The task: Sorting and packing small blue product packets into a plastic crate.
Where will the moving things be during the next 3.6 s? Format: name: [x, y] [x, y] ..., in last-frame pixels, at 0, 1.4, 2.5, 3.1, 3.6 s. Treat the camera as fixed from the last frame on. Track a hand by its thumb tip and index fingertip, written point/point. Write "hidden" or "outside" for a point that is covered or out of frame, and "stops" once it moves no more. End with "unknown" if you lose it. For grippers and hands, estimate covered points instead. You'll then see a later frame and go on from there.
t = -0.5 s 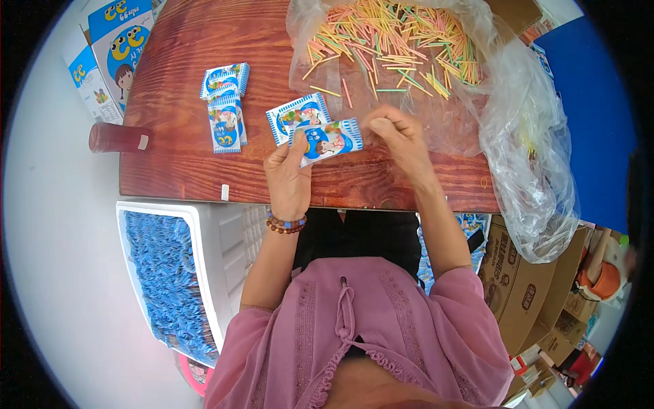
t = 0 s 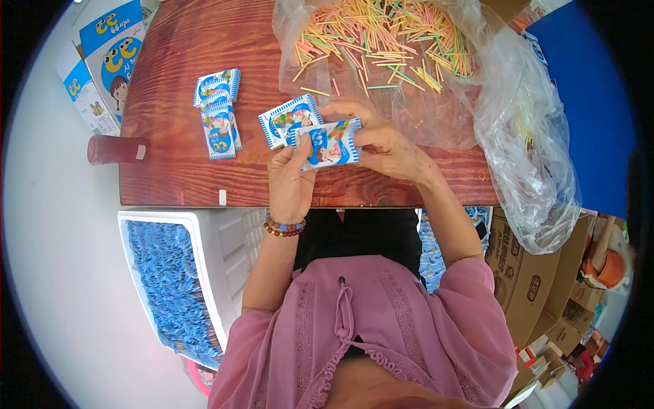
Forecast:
blue and white candy packet: [327, 144] [344, 184] [346, 180] [343, 178] [331, 154]
bunch of colorful candy sticks: hidden hidden [428, 21] [416, 33] [424, 42]
left hand: [304, 139]/[312, 133] [324, 176]/[324, 181] [329, 174]/[327, 180] [325, 174]/[328, 172] [304, 145]/[316, 144]
right hand: [347, 159]/[333, 148] [423, 27]/[421, 12] [424, 26]/[424, 16] [411, 40]/[411, 39] [430, 32]/[415, 30]

